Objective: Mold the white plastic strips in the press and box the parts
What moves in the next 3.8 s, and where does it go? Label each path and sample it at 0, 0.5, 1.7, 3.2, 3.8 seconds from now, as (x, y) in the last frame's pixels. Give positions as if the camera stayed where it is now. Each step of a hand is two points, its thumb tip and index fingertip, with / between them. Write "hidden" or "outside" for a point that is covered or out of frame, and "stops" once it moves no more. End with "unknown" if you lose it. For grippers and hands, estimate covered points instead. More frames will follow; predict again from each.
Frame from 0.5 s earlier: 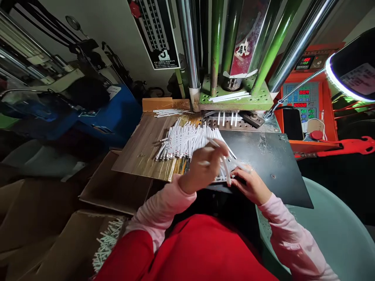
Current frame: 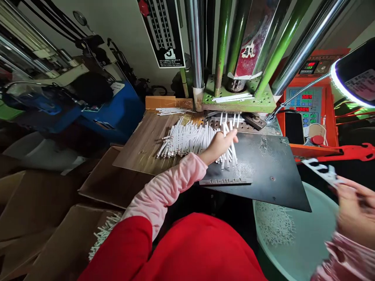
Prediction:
bunch of white plastic strips: (229, 144) (249, 150) (250, 145) stops
bunch of white plastic strips: hidden hidden (231, 143) (230, 158) (230, 158)
left hand: (235, 131)/(236, 143) (261, 136)/(251, 144) (224, 164)/(220, 164) (218, 159)/(215, 157) (212, 167)/(210, 169)

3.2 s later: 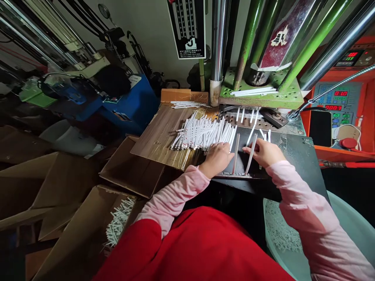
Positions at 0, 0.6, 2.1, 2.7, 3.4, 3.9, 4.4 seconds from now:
slotted metal holder bar: (236, 176) (236, 176) (229, 162) (225, 148) (253, 143) hidden hidden
slotted metal holder bar: hidden hidden (246, 95) (266, 106) (243, 167) stops
bunch of white plastic strips: (247, 116) (247, 116) (245, 112) (259, 131) (239, 197) stops
bunch of white plastic strips: (244, 154) (244, 154) (229, 148) (214, 129) (241, 151) (245, 112) (246, 114)
white plastic runner scrap: hidden hidden hidden (265, 108) (242, 172) stops
left hand: (232, 155)/(228, 152) (225, 162)/(223, 164) (214, 166)/(216, 162) (208, 152)/(208, 150) (229, 142)/(233, 139) unknown
right hand: (246, 150)/(251, 151) (257, 170)/(257, 173) (263, 94)/(268, 91) (289, 96)/(286, 105) (272, 145)/(263, 142) (262, 95)/(258, 93) (261, 98)/(257, 96)

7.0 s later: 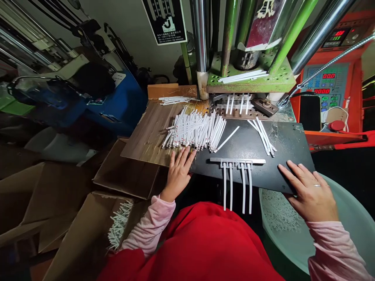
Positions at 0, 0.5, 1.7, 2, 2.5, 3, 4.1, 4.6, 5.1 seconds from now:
slotted metal holder bar: (237, 161) (232, 164) (236, 167) (235, 166) (231, 169) (226, 169) stops
bunch of white plastic strips: (237, 189) (239, 194) (266, 131) (267, 136) hidden hidden hidden hidden hidden
bunch of white plastic strips: hidden hidden hidden hidden hidden hidden (242, 130) (244, 143) (241, 149)
left hand: (188, 170)/(195, 152) (213, 162)/(215, 161) (273, 116)/(272, 127) (270, 138)/(260, 124) (214, 172)/(211, 169) (210, 146)/(218, 149) (211, 144)/(211, 145) (221, 165)/(221, 168) (222, 167)/(222, 169)
right hand: (286, 188)/(281, 167) (249, 169)/(242, 163) (237, 168)/(236, 166) (240, 168)/(236, 164) unknown

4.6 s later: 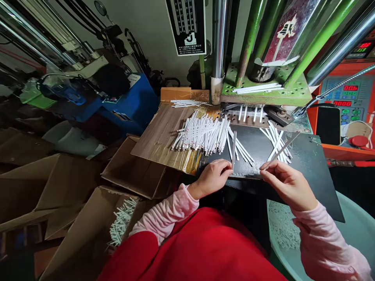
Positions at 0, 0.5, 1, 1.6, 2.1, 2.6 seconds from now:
bunch of white plastic strips: (258, 151) (253, 157) (249, 157) stops
left hand: (231, 172)/(231, 175) (232, 174)/(232, 176) (238, 157)/(233, 155) (219, 153)/(223, 151) (239, 158)/(240, 161) (240, 161)/(239, 163)
right hand: (261, 172)/(261, 173) (248, 175)/(244, 175) (250, 173)/(245, 170) (259, 166)/(254, 163) (267, 172)/(266, 174) (257, 174)/(257, 177)

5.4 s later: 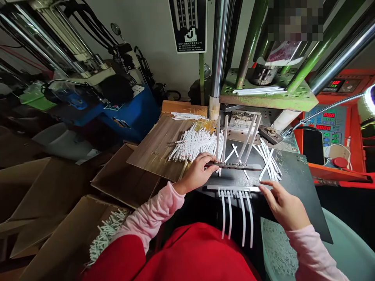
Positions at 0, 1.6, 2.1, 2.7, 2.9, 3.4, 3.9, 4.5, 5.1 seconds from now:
slotted metal holder bar: (234, 188) (232, 187) (232, 187) (232, 187) (232, 187) (232, 187) (232, 187) (226, 188) (221, 186)
slotted metal holder bar: (233, 165) hidden hidden (245, 112) (245, 112) (245, 112) hidden hidden hidden
bunch of white plastic strips: (237, 218) (234, 216) (234, 216) (234, 216) (234, 216) (234, 216) (234, 216) (224, 190) (214, 150)
bunch of white plastic strips: (236, 138) (242, 125) (242, 129) stops
white plastic runner scrap: (234, 194) (232, 192) (232, 192) (232, 192) (232, 192) (232, 192) (232, 192) (226, 189) (222, 184)
left hand: (217, 167)/(218, 164) (233, 119)/(238, 112) (231, 120)/(243, 115) (194, 190)/(200, 164) (186, 185)/(196, 167) (185, 184)/(196, 167) (193, 188)/(198, 168) (215, 193)/(216, 186) (229, 147)/(234, 157)
right hand: (262, 187)/(262, 184) (255, 116)/(251, 116) (249, 118)/(244, 117) (291, 221)/(292, 195) (291, 221)/(287, 200) (293, 218)/(289, 198) (288, 222)/(288, 199) (240, 191)/(235, 188) (232, 190)/(231, 188)

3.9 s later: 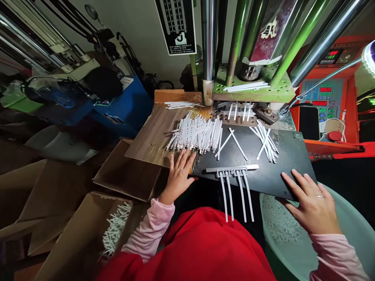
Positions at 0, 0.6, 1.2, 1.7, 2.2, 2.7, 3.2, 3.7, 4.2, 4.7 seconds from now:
slotted metal holder bar: (232, 169) (225, 170) (220, 169) (229, 170) (229, 170) (228, 171) (225, 171) stops
bunch of white plastic strips: (237, 197) (223, 174) (210, 132) (239, 137) (269, 141) hidden hidden hidden hidden hidden
white plastic runner scrap: (231, 173) (225, 171) (220, 166) (232, 168) (232, 168) (240, 168) hidden hidden hidden hidden
white plastic strip: (224, 144) (224, 144) (224, 144) (224, 144) (224, 144) (224, 144) (226, 142) (223, 148) (224, 149) (228, 152)
left hand: (193, 174)/(196, 154) (214, 175)/(215, 169) (224, 125)/(229, 137) unknown
right hand: (284, 195)/(284, 174) (238, 172)/(233, 169) (230, 171)/(230, 170) (270, 150)/(270, 142) (257, 167)/(253, 159) (249, 167)/(246, 164) (305, 185)/(304, 179) (251, 158)/(253, 160) (234, 168)/(235, 169) (237, 169)/(237, 170)

